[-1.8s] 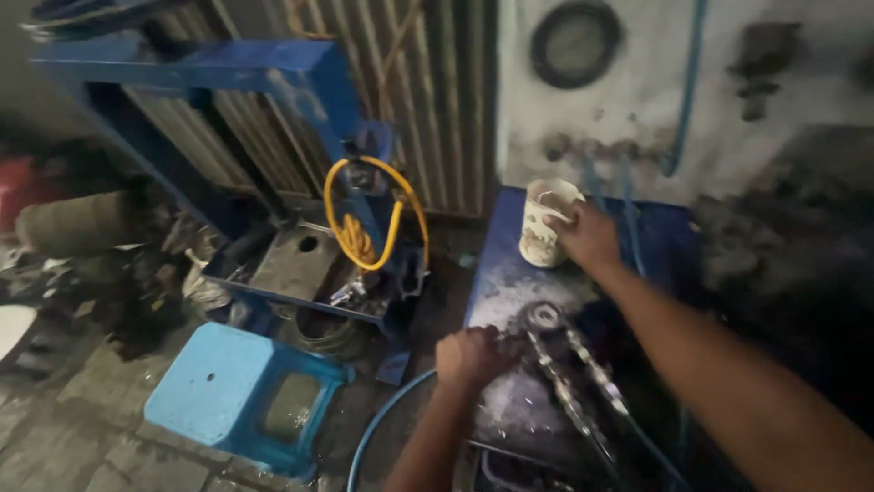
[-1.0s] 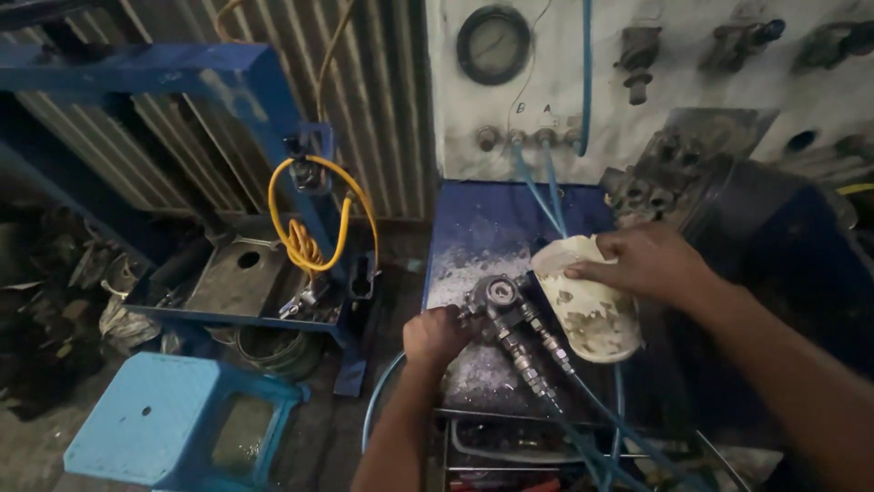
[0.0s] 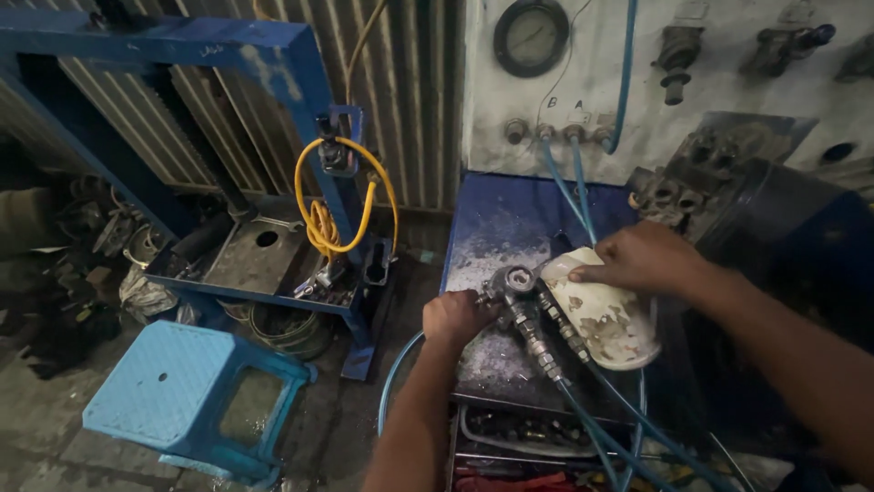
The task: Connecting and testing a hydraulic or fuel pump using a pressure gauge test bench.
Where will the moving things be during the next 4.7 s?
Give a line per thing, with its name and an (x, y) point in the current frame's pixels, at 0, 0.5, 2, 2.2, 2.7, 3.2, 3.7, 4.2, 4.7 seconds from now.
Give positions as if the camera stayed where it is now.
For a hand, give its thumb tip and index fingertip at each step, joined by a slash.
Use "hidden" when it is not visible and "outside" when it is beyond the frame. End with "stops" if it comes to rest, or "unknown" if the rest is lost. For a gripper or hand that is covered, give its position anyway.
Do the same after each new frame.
worn cream plastic cup: (601, 307) (595, 304) (537, 227) stops
metal valve body with fittings: (516, 290) (517, 291) (513, 289) (511, 290) (507, 287) (485, 291) (498, 296) (506, 291) (509, 294)
left hand: (501, 310)/(472, 307) (501, 312)/(473, 307) (501, 313)/(471, 311) (501, 315)/(470, 311) (496, 311)/(468, 303) (476, 307)/(452, 305) (488, 315)/(465, 314) (494, 315)/(472, 314) (497, 315)/(475, 316)
right hand: (575, 278)/(608, 278) (572, 273)/(607, 275) (526, 226)/(553, 214) (545, 220)/(564, 210) (754, 64)/(774, 70) (855, 152)/outside (800, 61)/(822, 55) (783, 34)/(787, 38) (787, 40)/(772, 36)

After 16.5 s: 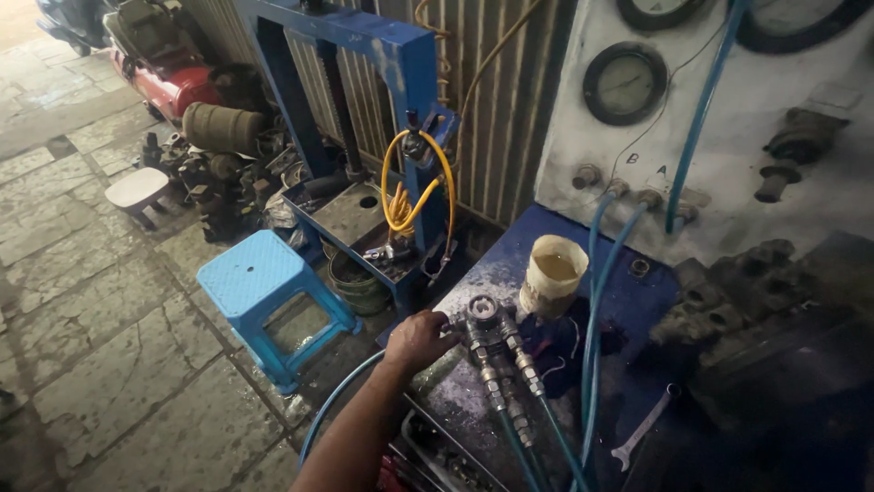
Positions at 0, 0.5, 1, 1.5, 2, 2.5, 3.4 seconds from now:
blue hose with quick coupler: (554, 424) (554, 424) (554, 424) (548, 432) (542, 440) (541, 431) (541, 453)
left hand: (462, 339)/(445, 331) (452, 345)/(446, 322) (445, 329)/(436, 313) (443, 326)/(441, 307) (446, 320)/(449, 306) (437, 327)/(437, 311) (430, 332)/(431, 320)

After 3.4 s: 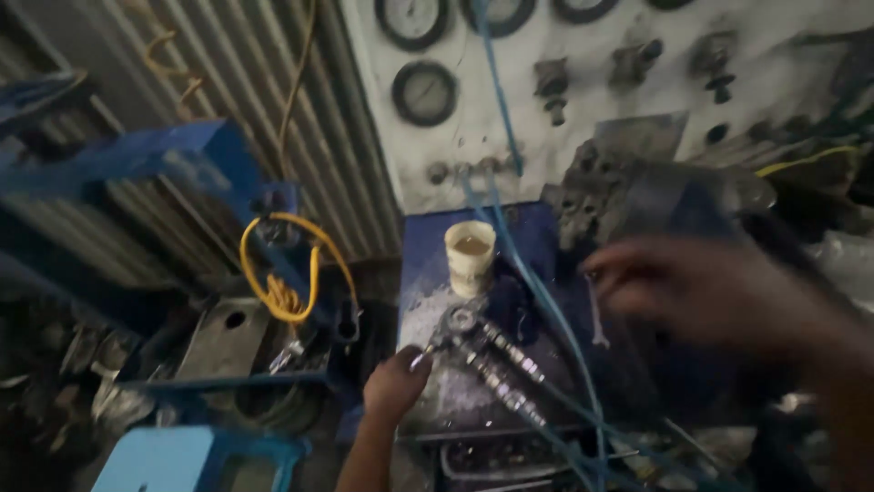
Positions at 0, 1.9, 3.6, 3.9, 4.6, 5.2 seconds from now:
blue hose with quick coupler: (567, 400) (567, 400) (567, 400) (567, 400) (567, 400) (540, 380)
left hand: (430, 358)/(420, 353) (468, 358)/(428, 372) (476, 356)/(437, 372) (476, 354)/(440, 370) (464, 351)/(424, 353) (427, 358)/(419, 345)

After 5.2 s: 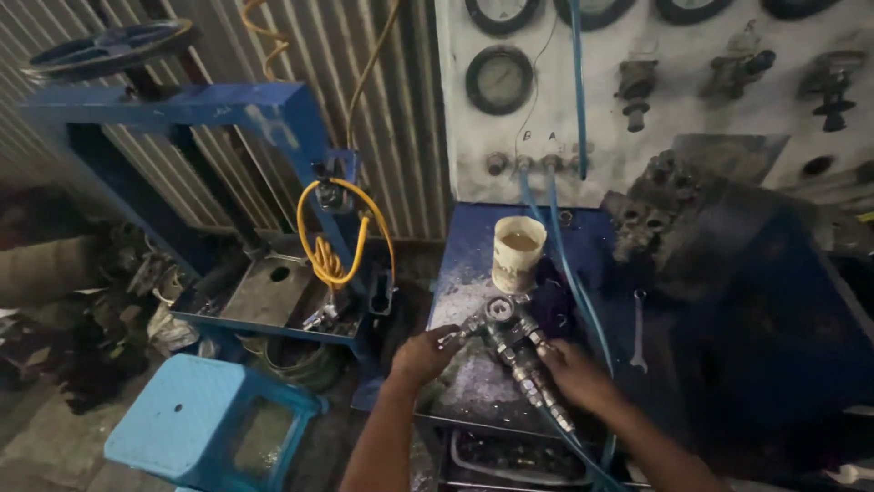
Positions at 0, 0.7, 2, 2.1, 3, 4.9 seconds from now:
metal valve body with fittings: (500, 320) (499, 324) (496, 323) (495, 322) (496, 327) (462, 346)
blue hose with quick coupler: (572, 383) (571, 386) (564, 436) (554, 443) (548, 443) hidden
control valve lever with dark knob: (752, 66) (752, 66) (752, 66) (752, 66) (752, 66) (694, 112)
left hand: (462, 343)/(455, 329) (460, 347)/(453, 336) (458, 347)/(448, 340) (458, 345)/(448, 340) (460, 346)/(451, 339) (430, 391)/(422, 378)
right hand: (540, 348)/(543, 351) (541, 351)/(545, 357) (528, 378)/(536, 383) (515, 388)/(524, 392) (532, 402)/(538, 393) (669, 152)/(670, 124)

